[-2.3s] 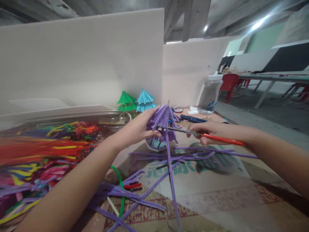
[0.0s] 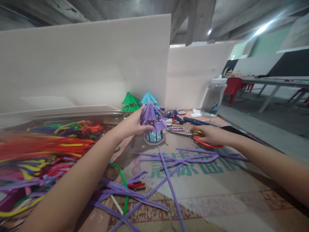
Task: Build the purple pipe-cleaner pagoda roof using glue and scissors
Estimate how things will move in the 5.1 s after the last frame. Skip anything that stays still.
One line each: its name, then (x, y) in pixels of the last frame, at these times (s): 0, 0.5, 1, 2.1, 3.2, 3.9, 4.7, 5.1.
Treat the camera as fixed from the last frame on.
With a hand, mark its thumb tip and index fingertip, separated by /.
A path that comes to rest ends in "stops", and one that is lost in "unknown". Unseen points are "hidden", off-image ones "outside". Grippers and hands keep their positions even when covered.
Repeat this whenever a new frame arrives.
purple pipe-cleaner pagoda: (153, 123) (153, 123) (153, 124) (153, 126) (152, 130) (151, 131) (150, 132) (148, 131)
left hand: (154, 128)/(150, 105) (150, 124)/(149, 105) (152, 123)/(148, 106) (152, 112)/(152, 106) (151, 107)/(150, 108) (151, 113)/(152, 110) (149, 109)/(151, 109) (148, 107)/(147, 110)
right hand: (194, 139)/(191, 133) (191, 137)/(185, 130) (190, 135)/(185, 132) (190, 135)/(184, 132) (190, 135)/(185, 132) (178, 155)/(169, 153) (178, 141)/(173, 139) (181, 119)/(180, 113)

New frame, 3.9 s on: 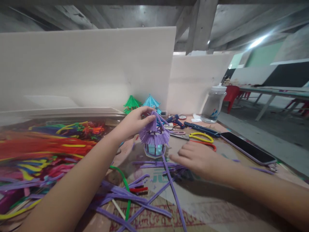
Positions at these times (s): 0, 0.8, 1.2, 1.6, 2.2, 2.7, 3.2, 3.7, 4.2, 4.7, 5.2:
purple pipe-cleaner pagoda: (155, 135) (154, 135) (152, 135) (151, 134) (152, 135) (150, 137) stops
blue hot glue gun: (175, 120) (175, 120) (175, 120) (175, 120) (188, 99) (184, 106) (179, 111) stops
left hand: (156, 116)/(156, 113) (153, 112)/(155, 113) (152, 111)/(151, 114) (153, 110)/(152, 112) (152, 110)/(151, 113) (150, 109)/(149, 114) (151, 110)/(149, 115) (151, 110)/(149, 114) (150, 110)/(150, 113) stops
right hand: (182, 160)/(172, 157) (180, 145)/(175, 143) (182, 124)/(181, 118) (175, 127)/(176, 123) (180, 106)/(179, 107) (176, 114)/(176, 117) (169, 119)/(173, 117) (168, 120)/(171, 118) stops

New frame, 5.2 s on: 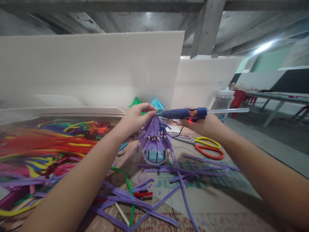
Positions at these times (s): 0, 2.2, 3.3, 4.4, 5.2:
blue hot glue gun: (186, 115) (185, 122) (185, 125) hidden (186, 120)
right hand: (175, 122)/(177, 121) (179, 133)/(178, 128) (179, 138)/(178, 133) unknown

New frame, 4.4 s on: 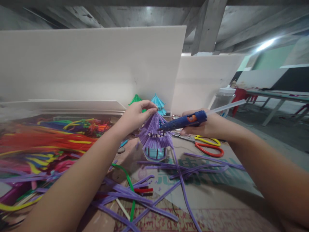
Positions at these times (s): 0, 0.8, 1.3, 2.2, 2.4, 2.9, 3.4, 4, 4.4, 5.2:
blue hot glue gun: hidden (187, 117) (189, 112) (188, 110) (187, 111) (188, 110) (187, 111) (187, 111) (186, 113) (187, 115)

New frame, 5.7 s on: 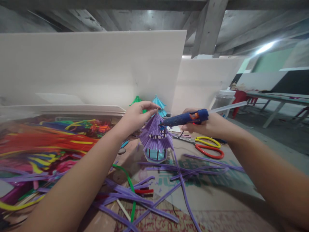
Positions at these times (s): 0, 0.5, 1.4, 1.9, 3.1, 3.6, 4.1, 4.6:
right hand: (179, 128)/(183, 125) (181, 133)/(183, 128) (180, 137)/(179, 127) (180, 137)/(179, 127) (178, 129)/(184, 124) (179, 127)/(184, 124) unknown

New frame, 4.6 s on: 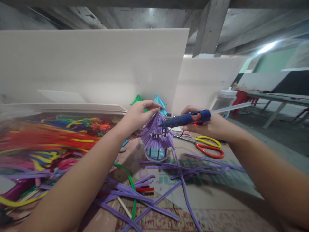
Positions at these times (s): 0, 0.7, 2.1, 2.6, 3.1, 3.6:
purple pipe-cleaner pagoda: (157, 136) (157, 136) (155, 137) (133, 122) (143, 128) (144, 129)
blue hot glue gun: (189, 119) (188, 121) (193, 108) (183, 122) stops
left hand: (159, 110)/(161, 110) (159, 110)/(161, 110) (153, 109)/(151, 110) (124, 93)/(124, 94) (137, 101)/(136, 102) (139, 101)/(139, 103)
right hand: (181, 129)/(183, 122) (181, 132)/(182, 124) (187, 112)/(187, 115) (182, 127)/(184, 125) (183, 127)/(185, 125) (190, 127)/(191, 127)

